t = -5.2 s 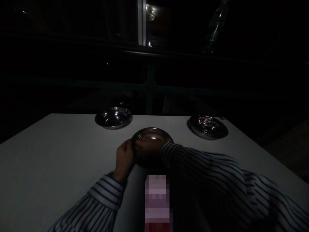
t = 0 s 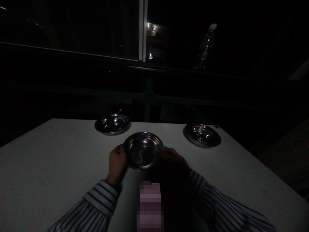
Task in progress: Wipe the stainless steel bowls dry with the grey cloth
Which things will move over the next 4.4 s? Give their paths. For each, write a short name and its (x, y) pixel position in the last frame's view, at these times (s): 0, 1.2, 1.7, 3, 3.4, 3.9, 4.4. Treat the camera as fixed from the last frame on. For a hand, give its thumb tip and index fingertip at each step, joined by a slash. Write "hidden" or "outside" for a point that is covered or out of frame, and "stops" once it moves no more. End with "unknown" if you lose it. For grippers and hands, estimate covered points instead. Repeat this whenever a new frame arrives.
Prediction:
stainless steel bowl: (143, 150) (145, 151) (146, 151) (136, 153) (141, 150) (145, 152) (140, 150)
grey cloth: (159, 151) (160, 142) (162, 143) hidden (121, 148) hidden hidden
left hand: (123, 146)/(127, 146) (127, 144)/(131, 146) (126, 144)/(132, 147) (118, 138)/(128, 148) (112, 140)/(126, 145) (113, 140)/(127, 143) (109, 139)/(123, 141)
right hand: (158, 165)/(153, 158) (164, 150)/(158, 149) (165, 142)/(161, 143) unknown

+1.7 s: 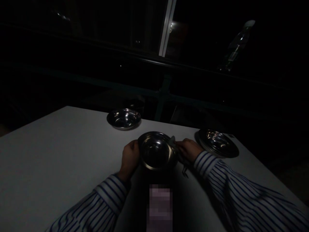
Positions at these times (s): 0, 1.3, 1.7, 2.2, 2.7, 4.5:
stainless steel bowl: (157, 151) (148, 151) (152, 149) (156, 151) (151, 149) (159, 152)
grey cloth: (174, 144) hidden (133, 145) hidden hidden hidden
left hand: (138, 141)/(143, 144) (132, 134)/(140, 146) (125, 135)/(137, 142) (126, 135)/(138, 140) (123, 134)/(135, 138) (177, 155)/(174, 157)

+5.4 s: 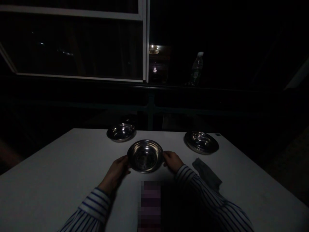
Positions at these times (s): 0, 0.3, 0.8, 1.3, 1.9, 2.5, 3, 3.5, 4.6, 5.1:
stainless steel bowl: (145, 156) (150, 146) (168, 150) (171, 144) (172, 144) (172, 144) (172, 144) (172, 144) hidden hidden
stack of stainless steel bowls: (202, 142) (202, 142) (202, 142) (202, 142) (201, 141) (202, 139) (191, 128) (172, 140) (170, 145) (193, 139)
left hand: (130, 157)/(132, 156) (133, 151)/(133, 146) (153, 149)/(154, 147) (159, 144)/(160, 146) (189, 129)/(184, 136) (192, 126)/(186, 135) (181, 115)/(174, 125) (166, 127)/(158, 136) (163, 135)/(161, 142) (187, 130)/(185, 138)
right hand: (163, 153)/(160, 157) (170, 150)/(167, 149) (185, 153)/(182, 153) (186, 149)/(186, 151) (214, 138)/(215, 142) (213, 137)/(214, 141) (207, 124)/(207, 128) (184, 135)/(185, 140) (180, 139)/(179, 144) (200, 134)/(200, 139)

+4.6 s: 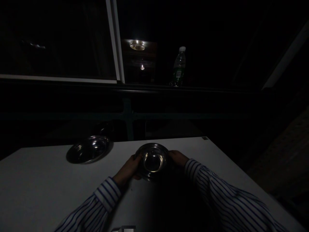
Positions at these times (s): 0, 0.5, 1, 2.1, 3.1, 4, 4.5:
stack of stainless steel bowls: (153, 161) (179, 150) (182, 150) (184, 153) stops
left hand: (142, 152)/(142, 158) (171, 142)/(171, 149) unknown
right hand: (164, 151)/(164, 157) (186, 143)/(187, 148) (198, 146)/(197, 148) (179, 180)/(175, 174) (131, 222)/(128, 206) (82, 165)/(85, 164) (83, 164)/(87, 165)

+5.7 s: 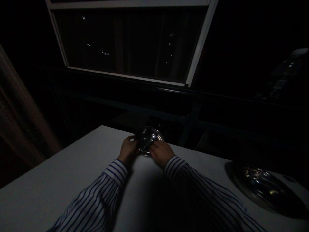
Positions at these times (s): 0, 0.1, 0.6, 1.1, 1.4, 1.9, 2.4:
stainless steel bowl: (149, 140) (150, 138) (178, 150) (205, 185) (209, 186) (265, 221) (265, 221)
grey cloth: outside outside outside outside outside (271, 218) (237, 190)
left hand: (140, 139)/(137, 137) (139, 139)/(137, 134) (157, 149)/(155, 143) (182, 178)/(176, 164) (187, 179)/(180, 167) (244, 186)/(231, 178) (209, 161)/(209, 160)
right hand: (150, 150)/(149, 149) (158, 143)/(157, 142) (198, 148)/(194, 153) (241, 201)/(234, 197) (248, 225)/(238, 215) (246, 195)/(237, 186) (224, 179)/(216, 160)

